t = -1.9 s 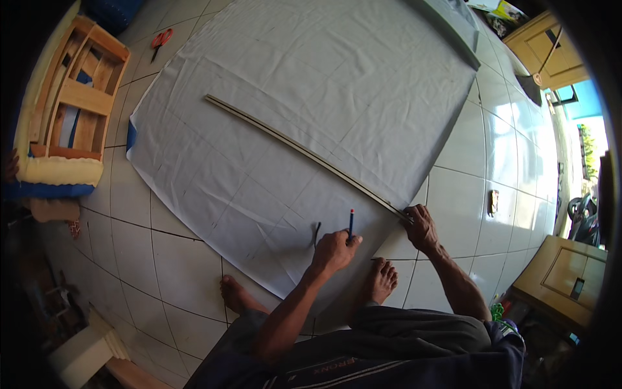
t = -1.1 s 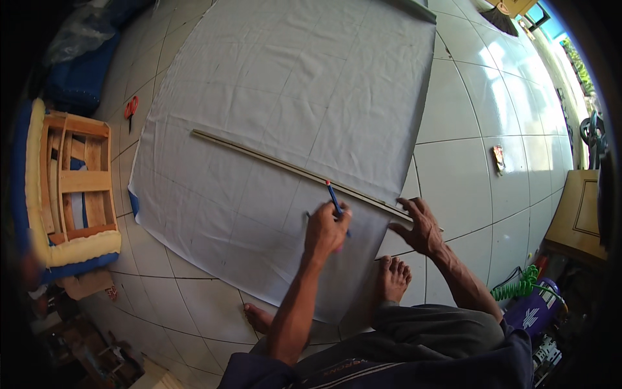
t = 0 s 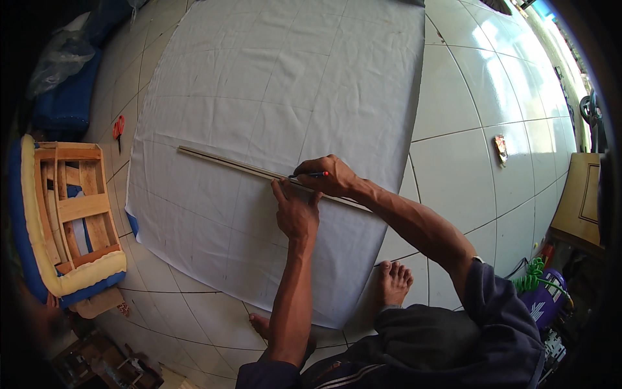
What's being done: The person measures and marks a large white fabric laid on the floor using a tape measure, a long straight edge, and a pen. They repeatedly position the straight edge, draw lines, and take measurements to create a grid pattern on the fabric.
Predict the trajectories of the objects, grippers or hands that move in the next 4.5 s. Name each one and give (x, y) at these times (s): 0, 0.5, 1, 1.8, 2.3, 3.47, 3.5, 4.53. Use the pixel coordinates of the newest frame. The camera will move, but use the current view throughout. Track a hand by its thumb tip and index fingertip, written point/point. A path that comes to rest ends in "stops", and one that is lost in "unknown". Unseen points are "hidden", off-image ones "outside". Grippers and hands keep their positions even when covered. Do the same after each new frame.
long metal straight edge: (296, 183) (303, 184) (309, 189) (381, 148) stops
blue pencil with red end: (310, 175) (317, 178) (377, 212) (355, 241) (356, 254) (336, 250) (335, 250) (357, 244)
pink tape measure with yellow blade: (316, 256) (316, 256) (316, 256) (342, 239) (292, 246) (284, 235) (284, 234) (288, 231)
left hand: (320, 193)/(282, 180) (318, 190)/(281, 179) (316, 190)/(288, 185) (351, 236)/(337, 227) (272, 254)/(259, 254) (267, 235)/(253, 234) stops
right hand: (303, 178)/(298, 174) (311, 182)/(305, 175) (369, 209)/(373, 201) (343, 254)/(349, 255) (343, 268)/(346, 259) (332, 256)/(335, 251) (331, 257)/(335, 252) (353, 244)/(352, 239)

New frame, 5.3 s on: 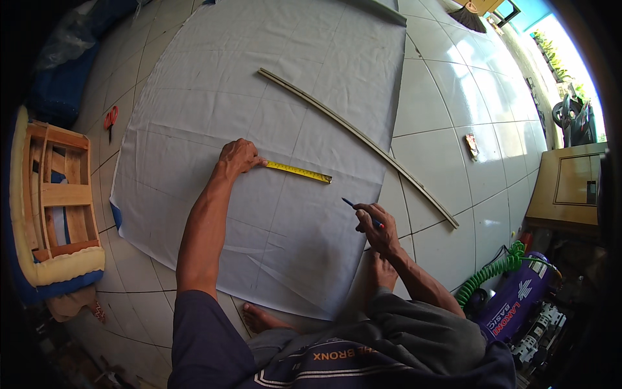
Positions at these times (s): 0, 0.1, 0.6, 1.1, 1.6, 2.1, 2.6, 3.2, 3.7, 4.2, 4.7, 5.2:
long metal straight edge: (367, 140) (367, 140) (367, 140) (367, 140) (367, 140) (367, 140) (366, 144) (265, 192) (271, 195) (274, 202) (273, 198) (271, 194)
blue pencil with red end: (361, 211) (360, 204) (357, 193) (353, 193) (354, 193) (358, 197) (418, 165) (302, 200) (319, 222) (334, 245) (333, 246) (261, 170)
pink tape measure with yellow blade: (283, 167) (283, 167) (285, 171) (288, 170) (287, 168) (290, 169) (235, 210) (184, 240) (213, 265) stops
left hand: (267, 164)/(251, 161) (267, 163)/(251, 161) (274, 167)/(257, 166) (274, 166)/(256, 165) (274, 164)/(257, 165) (273, 165)/(255, 166) (235, 191)/(225, 200) (179, 214)/(189, 224) (271, 197)/(244, 172) stops
right hand: (360, 212)/(356, 208) (360, 204)/(355, 200) (356, 193)/(353, 190) (353, 194)/(350, 190) (352, 193)/(350, 189) (353, 195)/(351, 193) (405, 183)/(410, 170) (295, 225)/(296, 213) (315, 256)/(315, 243) (357, 269)/(374, 247) (357, 268)/(370, 248) (264, 175)/(262, 167)

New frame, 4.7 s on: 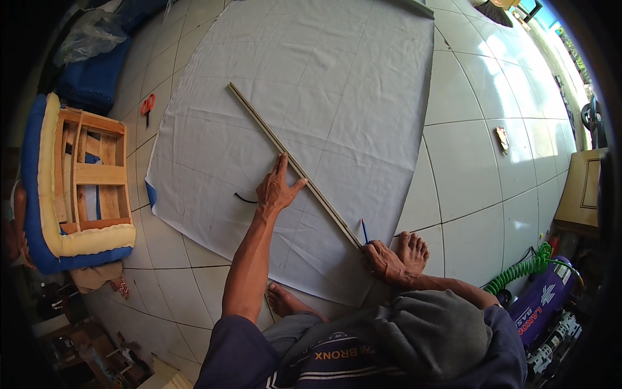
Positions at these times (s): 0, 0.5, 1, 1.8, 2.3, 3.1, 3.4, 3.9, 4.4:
long metal straight edge: (307, 181) (306, 178) (305, 177) (293, 199) (309, 191) (310, 188) (306, 191) (303, 192) (309, 189)
blue pencil with red end: (364, 232) (297, 152) (345, 209) (363, 177) (380, 156) (376, 156) (290, 179) (312, 176) (368, 150)
left hand: (306, 181)/(283, 154) (307, 182)/(285, 154) (310, 182)/(287, 156) (266, 205)/(250, 196) (282, 214)/(266, 201) (283, 215)/(268, 199) (284, 215)/(270, 201) (286, 214)/(271, 200) (276, 225)/(260, 208)
right hand: (386, 256)/(401, 237) (299, 157)/(298, 149) (348, 216)/(349, 212) (374, 203)/(365, 193) (395, 184)/(384, 170) (381, 173)/(378, 162) (299, 176)/(298, 177) (320, 174)/(322, 172) (377, 182)/(373, 169)

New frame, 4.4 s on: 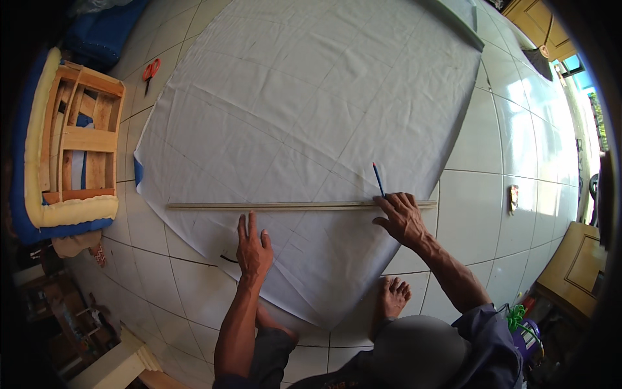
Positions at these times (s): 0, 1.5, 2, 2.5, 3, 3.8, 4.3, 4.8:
long metal straight edge: (305, 206) (454, 121) (447, 103) (238, 223) (197, 254) (209, 247) stops
blue pencil with red end: (378, 180) hidden hidden hidden (247, 255) (183, 195) stops
left hand: (263, 233)/(250, 213) (238, 348)/(240, 352) (246, 343)/(241, 341) (253, 315)/(250, 306) (243, 305)/(235, 298) (256, 312)/(243, 306) stops
right hand: (379, 216)/(378, 202) (475, 200)/(491, 189) (475, 179)/(485, 172) (264, 245)/(265, 240) (251, 275)/(243, 256) (179, 196)/(185, 193) stops

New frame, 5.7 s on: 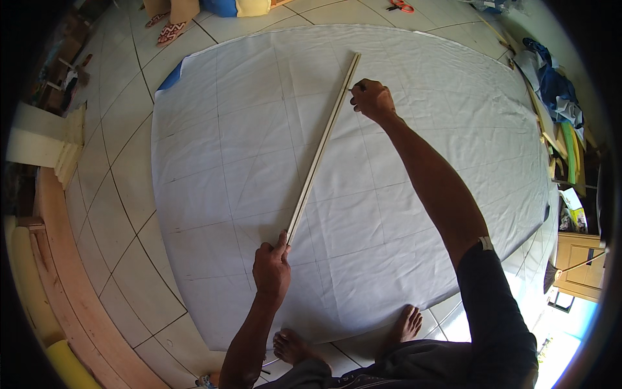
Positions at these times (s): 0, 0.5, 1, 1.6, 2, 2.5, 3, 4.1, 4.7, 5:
long metal straight edge: (322, 146) (321, 146) (320, 147) (305, 169) (350, 190) (348, 194) (360, 194) (363, 193) (347, 188) (344, 176)
blue pencil with red end: (357, 88) (357, 89) (306, 244) (377, 241) (411, 243) (418, 244) (427, 237) (426, 237) (318, 116) (293, 104)
left hand: (285, 250)/(283, 232) (285, 249)/(282, 232) (287, 246)/(283, 230) (349, 238)/(350, 233) (307, 175)/(289, 154) (326, 168)/(298, 140) (333, 171)/(301, 141) unknown
right hand: (353, 87)/(353, 95) (351, 90)/(352, 97) (310, 253)/(311, 245) (360, 279)/(369, 255) (398, 271)/(404, 257) (409, 273)/(414, 258) (418, 265)/(423, 251) (417, 265)/(422, 254) (325, 125)/(322, 117) (300, 113)/(296, 109)

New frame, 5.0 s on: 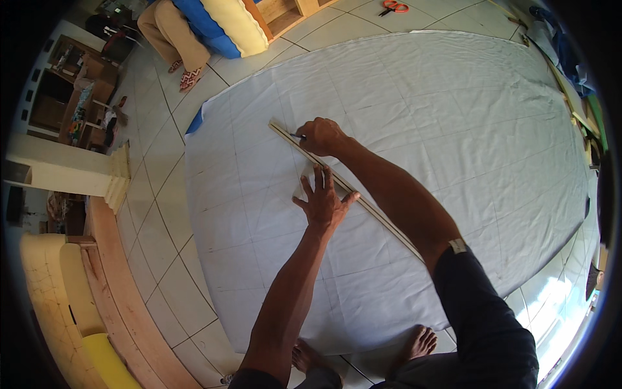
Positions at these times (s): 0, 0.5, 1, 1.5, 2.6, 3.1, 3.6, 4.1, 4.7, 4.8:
long metal straight edge: (358, 196) (378, 216) (374, 204) (446, 191) stops
blue pencil with red end: (298, 135) (449, 232) (425, 241) (478, 245) (386, 316) (407, 299) (414, 293) (408, 298) (404, 301) (396, 308)
pink tape measure with yellow blade: (272, 360) (272, 360) hidden hidden (358, 322) (336, 318) (335, 313) (330, 314) (328, 315) (322, 319)
left hand: (357, 196)/(324, 168) (352, 194)/(322, 170) (318, 275)/(311, 264) (282, 345)/(264, 335) (369, 328)/(360, 313) (323, 326)/(316, 320) (307, 318)/(296, 315) (302, 319)/(291, 316) (299, 321)/(287, 317) (292, 324)/(281, 321)
right hand: (305, 143)/(302, 139) (445, 262)/(445, 248) (411, 267)/(415, 255) (460, 261)/(467, 250) (374, 319)/(373, 312) (396, 308)/(401, 302) (403, 297)/(410, 292) (398, 301)/(405, 297) (395, 304)/(402, 300) (388, 311)/(394, 306)

